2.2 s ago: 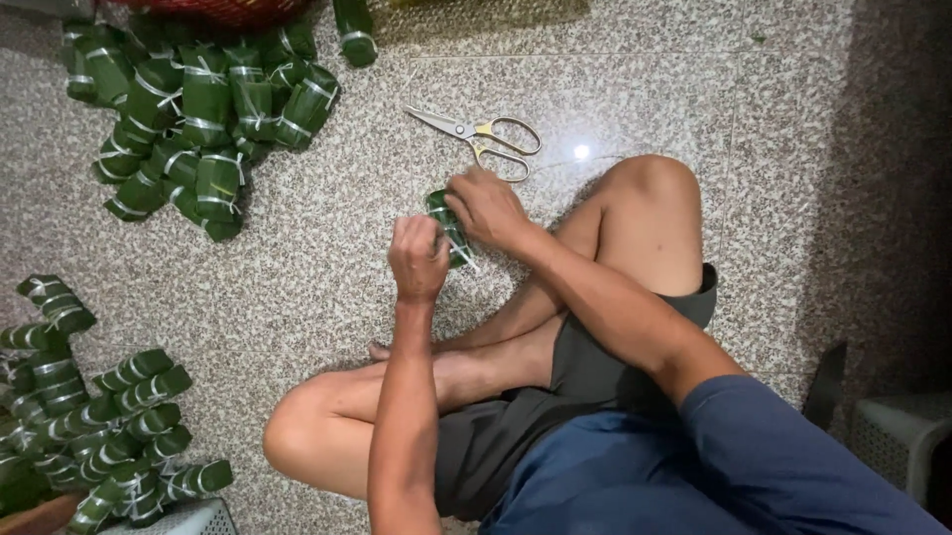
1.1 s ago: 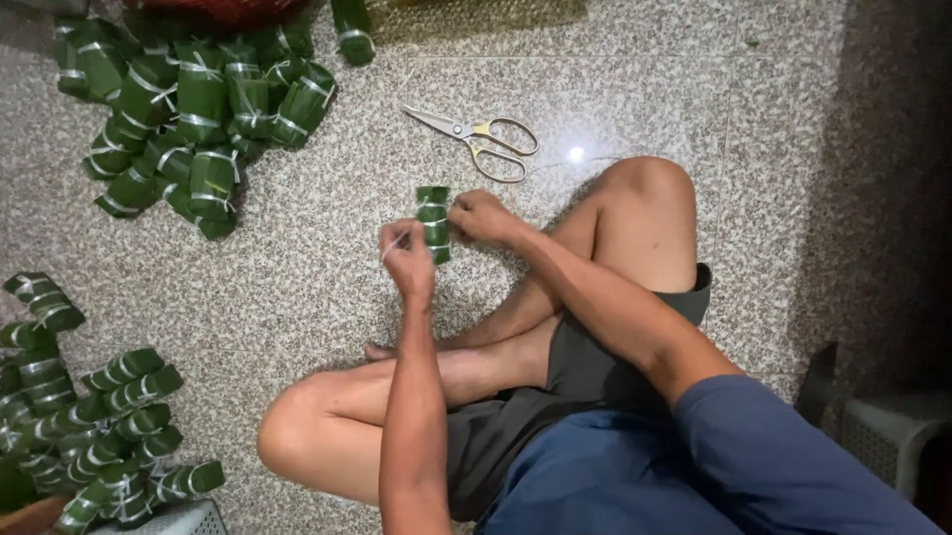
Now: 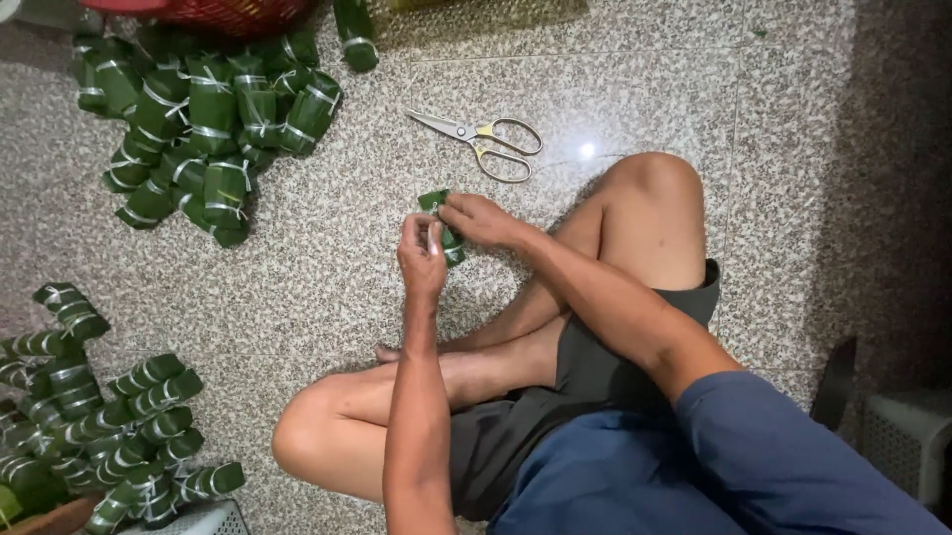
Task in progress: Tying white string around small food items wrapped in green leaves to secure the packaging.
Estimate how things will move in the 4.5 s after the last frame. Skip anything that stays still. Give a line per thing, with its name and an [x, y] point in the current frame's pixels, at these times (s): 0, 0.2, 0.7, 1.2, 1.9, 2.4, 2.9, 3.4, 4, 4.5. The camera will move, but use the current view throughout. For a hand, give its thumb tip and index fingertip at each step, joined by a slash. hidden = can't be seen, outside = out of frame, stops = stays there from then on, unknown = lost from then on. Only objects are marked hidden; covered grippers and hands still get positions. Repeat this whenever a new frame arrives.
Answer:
green leaf parcel tied with string: [443, 227] [440, 229] [442, 226] [445, 234] [441, 241] [444, 249] [444, 245] [419, 235] [168, 333] hidden
left hand: [435, 223]/[437, 222] [437, 223]/[430, 222] [441, 228]/[441, 226] [434, 226]/[429, 225] [426, 235]/[433, 241] [425, 236]/[436, 244] [431, 244]/[440, 257] [412, 241]/[405, 234] [117, 364]/[150, 334] [431, 279]/[437, 274]
right hand: [442, 212]/[456, 225] [449, 206]/[457, 220] [444, 225]/[437, 216] [441, 239]/[442, 235] [433, 228]/[427, 227] [434, 232]/[440, 226] [442, 221]/[439, 206] [454, 167]/[455, 162] [472, 173]/[476, 168] [473, 255]/[474, 245]

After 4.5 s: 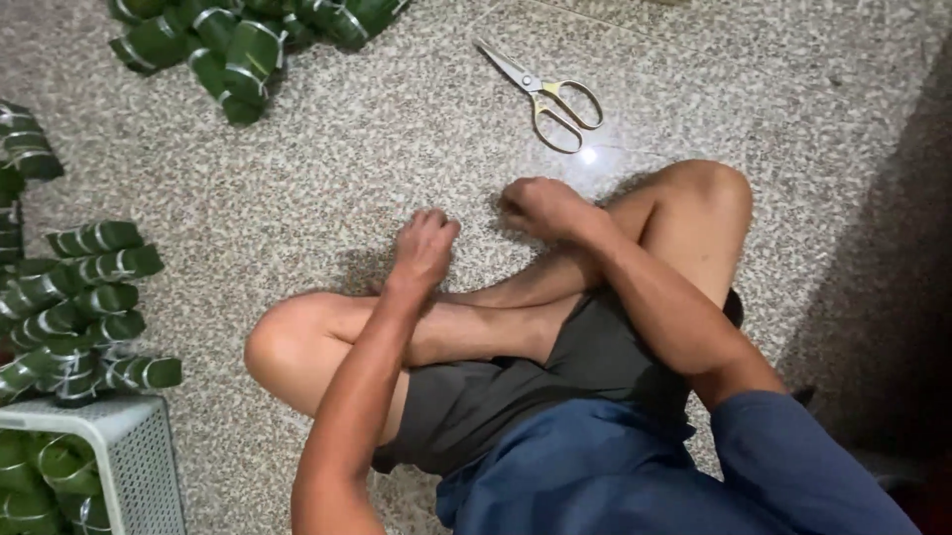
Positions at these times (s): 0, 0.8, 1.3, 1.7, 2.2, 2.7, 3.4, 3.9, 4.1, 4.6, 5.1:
green leaf parcel tied with string: [251, 61] [251, 61] [264, 82] [458, 155] [485, 186] [502, 199] [472, 189] [456, 181] [488, 201] [452, 179] [502, 205]
piece of white string: hidden [441, 203] [507, 113] [497, 127] [464, 121] [444, 145] [416, 178] [421, 178] [428, 176] [444, 169] [460, 163]
left hand: [446, 236]/[453, 232] [409, 195]/[408, 187] [287, 107]/[239, 92] [421, 182]/[441, 168] [469, 201]/[472, 193] [493, 210]/[475, 177] [468, 204]/[459, 177] [462, 199]/[435, 184] [506, 227]/[474, 201] [442, 192]/[435, 176] [469, 208]/[482, 170]
right hand: [508, 222]/[509, 212] [478, 208]/[487, 219] [534, 125]/[532, 138] [493, 156]/[470, 153] [500, 174]/[496, 185] [509, 198]/[490, 202] [497, 200]/[503, 218] [515, 242]/[519, 248] [495, 220]/[511, 215] [598, 4]/[588, 16] [515, 169]/[501, 166]

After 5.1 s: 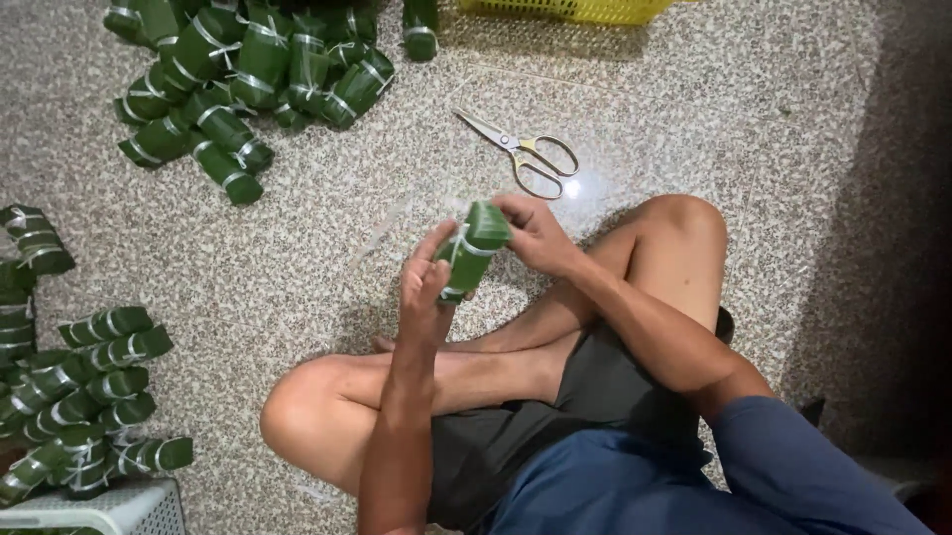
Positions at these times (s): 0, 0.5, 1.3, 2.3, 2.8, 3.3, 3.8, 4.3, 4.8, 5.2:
green leaf parcel tied with string: [472, 251] [460, 243] [424, 223] [456, 231] [449, 242] [431, 229] [430, 230] [455, 223] stops
piece of white string: [431, 215] [421, 226] [455, 241] [426, 227] [403, 224] [428, 235] [428, 234] [450, 223] [466, 218] [459, 204]
left hand: [442, 256]/[453, 219] [443, 255]/[447, 235] [420, 240]/[407, 222] [428, 234]/[434, 226] [416, 216]/[433, 225] [414, 206]/[424, 215] [407, 214]/[412, 222] [430, 220]/[433, 215] [465, 218]/[464, 214] [468, 215]/[469, 214]
right hand: [483, 217]/[470, 215] [486, 246]/[468, 243] [505, 273]/[496, 265] [472, 250]/[465, 238] [464, 255]/[455, 240] [441, 243]/[459, 236] [443, 246]/[458, 248] [467, 222]/[478, 236] [473, 223]/[488, 228] [464, 166]/[448, 152]

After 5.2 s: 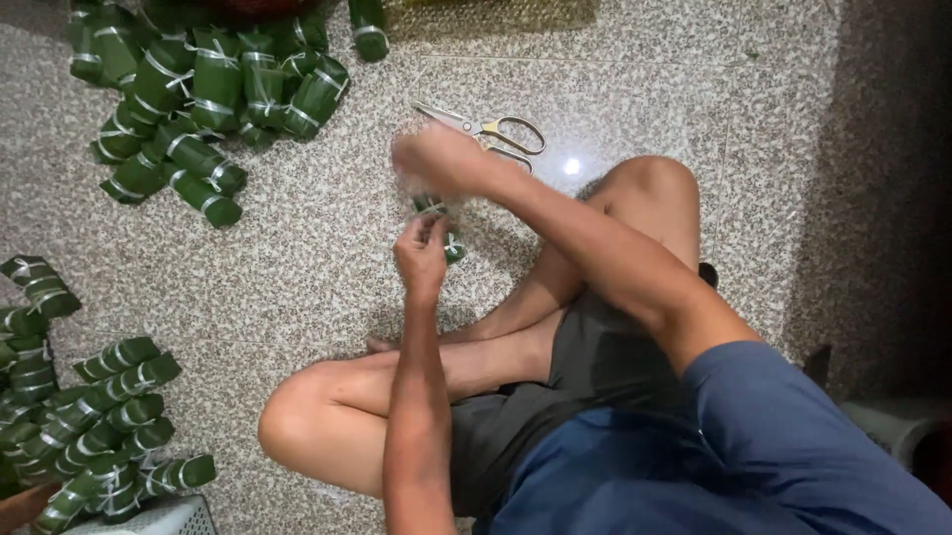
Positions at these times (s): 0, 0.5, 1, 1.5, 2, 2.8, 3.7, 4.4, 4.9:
piece of white string: [436, 213] [451, 231] [449, 230] [438, 234] [427, 238] [443, 230] [434, 226] stops
left hand: [446, 222]/[447, 220] [439, 220]/[442, 219] [446, 230]/[438, 223] [429, 242]/[436, 249] [427, 240]/[422, 238] [442, 230]/[434, 231] [436, 232]/[433, 230] stops
right hand: [434, 174]/[417, 163] [463, 238]/[471, 227] [458, 239]/[470, 238] [434, 232]/[424, 237] [440, 239]/[447, 229] [460, 231]/[473, 234] [445, 229]/[444, 228] [527, 163]/[527, 132] [443, 238]/[446, 232]

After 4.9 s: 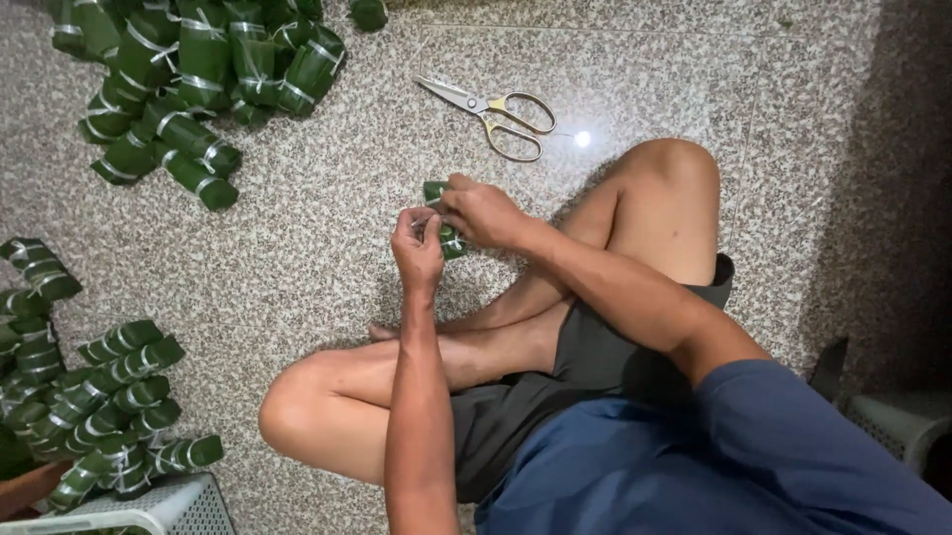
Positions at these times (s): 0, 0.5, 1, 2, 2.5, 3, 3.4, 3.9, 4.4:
gold-handled scissors: [486, 110] [486, 110] [486, 110] [486, 110] [486, 110] [490, 108] [528, 128] [471, 215] [502, 141]
piece of white string: [436, 213] [432, 211] [438, 222] [443, 222] [418, 244] [382, 275] [342, 311] [374, 310] hidden
left hand: [437, 216]/[435, 213] [443, 221]/[439, 218] [436, 224]/[436, 225] [433, 232]/[431, 237] [454, 227]/[454, 226] [373, 225]/[378, 216] [326, 245]/[351, 232] [374, 251]/[401, 251] [365, 239]/[375, 226]
right hand: [445, 218]/[448, 212] [447, 217]/[456, 211] [444, 224]/[444, 222] [458, 206]/[464, 205] [462, 209]/[463, 199] [516, 132]/[520, 118] [548, 150]/[552, 108] [497, 230]/[497, 199] [448, 210]/[467, 195]

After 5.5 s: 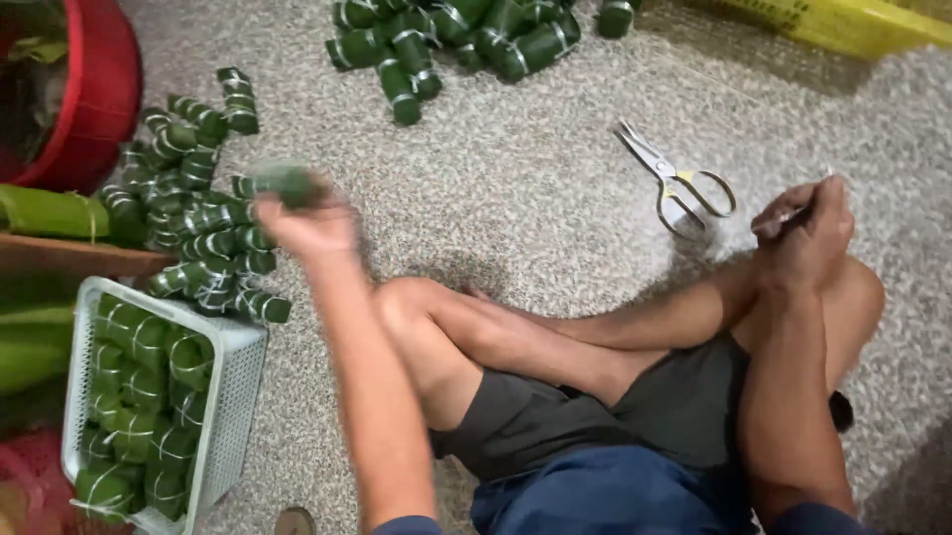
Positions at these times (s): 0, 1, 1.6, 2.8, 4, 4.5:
green leaf parcel tied with string: [397, 89] [379, 119] [603, 239] [639, 262] [596, 239] [568, 217]
piece of white string: hidden hidden [659, 207] [660, 207] [625, 255] [615, 258]
left hand: [270, 186]/[269, 166] [360, 125]/[367, 127] [565, 247]/[597, 234] [626, 280]/[620, 248] [600, 261]/[593, 222] [579, 237]/[558, 210]
right hand: [842, 184]/[801, 208] [722, 183]/[691, 203] [681, 203]/[644, 195] [640, 261]/[632, 241] [624, 265]/[636, 289] [644, 287]/[641, 297]

